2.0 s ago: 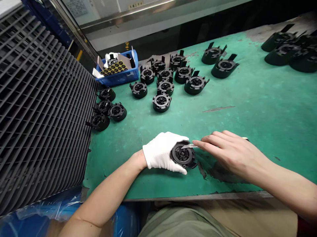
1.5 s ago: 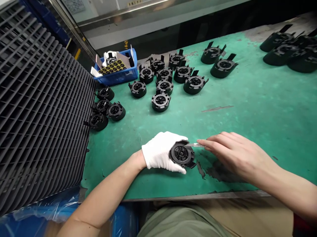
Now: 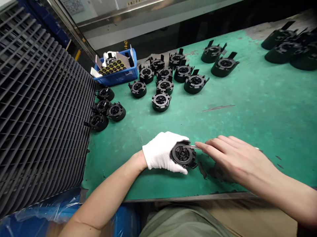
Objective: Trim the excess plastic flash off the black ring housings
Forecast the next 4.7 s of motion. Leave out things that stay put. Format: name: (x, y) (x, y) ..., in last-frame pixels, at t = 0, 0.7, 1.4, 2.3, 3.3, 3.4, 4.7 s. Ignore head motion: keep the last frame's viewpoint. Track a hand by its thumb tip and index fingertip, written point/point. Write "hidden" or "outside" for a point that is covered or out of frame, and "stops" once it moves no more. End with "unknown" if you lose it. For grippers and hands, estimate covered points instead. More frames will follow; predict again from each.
metal trimming knife: (194, 147) (194, 149) (195, 150) (194, 152) (205, 152) (207, 149) (199, 154)
left hand: (192, 181)/(186, 150) (194, 180)/(187, 152) (194, 180)/(187, 151) (190, 180)/(188, 139) (190, 178)/(189, 133) (190, 178)/(190, 134) (192, 171)/(185, 144)
right hand: (219, 147)/(197, 144) (219, 153)/(196, 146) (215, 151)/(198, 147) (212, 155)/(199, 153) (218, 159)/(205, 150) (215, 158)/(206, 150) (218, 166)/(197, 146)

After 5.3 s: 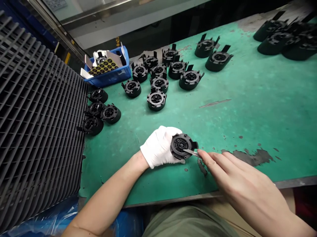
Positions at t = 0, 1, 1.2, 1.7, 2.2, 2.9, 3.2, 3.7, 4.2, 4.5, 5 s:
black ring housing: (181, 146) (188, 151) stops
metal trimming knife: (196, 154) (204, 152) (205, 151) (204, 151) (203, 148) (205, 150) (204, 152) (204, 150) (201, 148) (199, 146) (209, 136)
left hand: (189, 165)/(182, 142) (198, 175)/(192, 140) (200, 176)/(192, 143) (199, 176)/(191, 144) (199, 176)/(192, 144) (198, 175)/(190, 144) (199, 176)/(190, 145) (198, 175)/(191, 144) (199, 176)/(191, 146) (199, 175)/(189, 145) (196, 172)/(190, 144)
right hand: (221, 167)/(195, 148) (223, 160)/(204, 142) (224, 161)/(207, 143) (226, 160)/(203, 145) (224, 148)/(202, 146) (235, 164)/(209, 143) (232, 167)/(208, 144) (237, 166)/(204, 143) (227, 147)/(198, 144) (221, 140)/(195, 144) (228, 136)/(208, 131)

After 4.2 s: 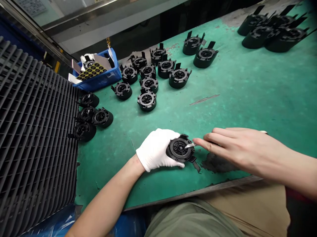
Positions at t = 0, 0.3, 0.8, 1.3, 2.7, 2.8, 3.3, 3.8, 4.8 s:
black ring housing: (181, 149) (181, 149) (181, 148) (180, 150) (179, 154) (179, 153) (175, 152) (177, 146) (178, 148)
metal trimming knife: (193, 145) (191, 143) (199, 132) (207, 147) (187, 153) (187, 152) (200, 132) (196, 143) (192, 144)
left hand: (193, 173)/(184, 143) (192, 172)/(182, 143) (190, 169)/(184, 142) (184, 152)/(184, 136) (174, 146)/(187, 137) (173, 146)/(187, 137) (172, 135)/(174, 129) (184, 167)/(179, 131) (188, 171)/(183, 137)
right hand: (217, 142)/(190, 142) (212, 136)/(188, 141) (218, 131)/(198, 128) (225, 148)/(206, 143) (203, 145)/(185, 152) (202, 144)/(185, 153) (210, 135)/(196, 131) (208, 143)/(197, 140) (219, 144)/(193, 138)

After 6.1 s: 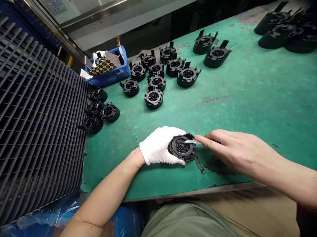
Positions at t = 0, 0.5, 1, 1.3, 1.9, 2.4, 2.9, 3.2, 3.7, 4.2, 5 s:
black ring housing: (182, 147) (182, 147) (182, 147) (183, 147) (183, 148) (185, 148) (190, 148) (187, 155) stops
metal trimming knife: (194, 142) (194, 141) (194, 142) (194, 142) (196, 145) (209, 147) (221, 146) (206, 151) (200, 151) (198, 151) (200, 153)
left hand: (191, 171)/(189, 139) (192, 172)/(189, 140) (191, 171)/(189, 138) (191, 171)/(188, 140) (191, 172)/(186, 140) (195, 173)/(186, 134) (196, 167)/(192, 134) (190, 163)/(196, 142) (190, 184)/(193, 137) (192, 185)/(192, 147) (193, 184)/(192, 147)
right hand: (217, 143)/(195, 138) (215, 141)/(195, 139) (218, 145)/(193, 137) (222, 145)/(197, 140) (226, 153)/(197, 143) (216, 155)/(211, 146) (223, 150)/(213, 143) (217, 155)/(206, 145) (221, 157)/(200, 148) (217, 153)/(199, 148) (229, 157)/(201, 150)

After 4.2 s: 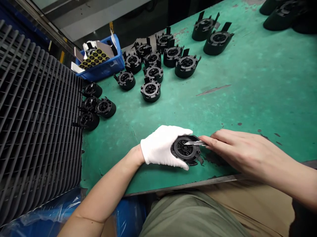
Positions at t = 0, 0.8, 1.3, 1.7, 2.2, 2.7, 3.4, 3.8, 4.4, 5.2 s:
black ring housing: (186, 149) (186, 149) (185, 149) (185, 148) (185, 144) (192, 148) (192, 149) (191, 149) (181, 142) (180, 143)
metal trimming knife: (198, 143) (200, 145) (203, 152) (201, 158) (204, 152) (208, 146) (210, 150) (210, 153) (203, 146) (195, 138)
left hand: (192, 177)/(192, 140) (193, 177)/(191, 140) (194, 176)/(193, 139) (194, 176)/(194, 138) (189, 173)/(187, 127) (193, 172)/(196, 138) (199, 171)/(194, 143) (196, 171)/(193, 144) (187, 173)/(176, 142) (189, 168)/(187, 124)
right hand: (218, 144)/(199, 140) (230, 148)/(201, 142) (242, 164)/(207, 148) (234, 172)/(201, 152) (212, 161)/(203, 148) (229, 151)/(213, 140) (247, 161)/(217, 147) (249, 172)/(212, 148) unknown

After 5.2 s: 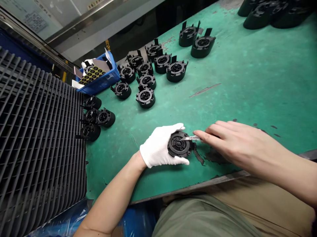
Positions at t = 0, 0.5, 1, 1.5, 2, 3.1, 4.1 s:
metal trimming knife: (193, 138) (194, 139) (194, 140) (191, 142) (201, 143) (195, 142) (196, 145)
left hand: (191, 170)/(184, 125) (191, 172)/(185, 126) (192, 171)/(186, 129) (190, 170)/(181, 133) (190, 167)/(169, 133) (191, 167)/(170, 135) (190, 169)/(175, 135)
right hand: (215, 137)/(196, 136) (217, 139)/(197, 139) (219, 136)/(194, 136) (204, 134)/(192, 137) (217, 149)/(205, 138) (228, 151)/(195, 140) (229, 158)/(200, 144)

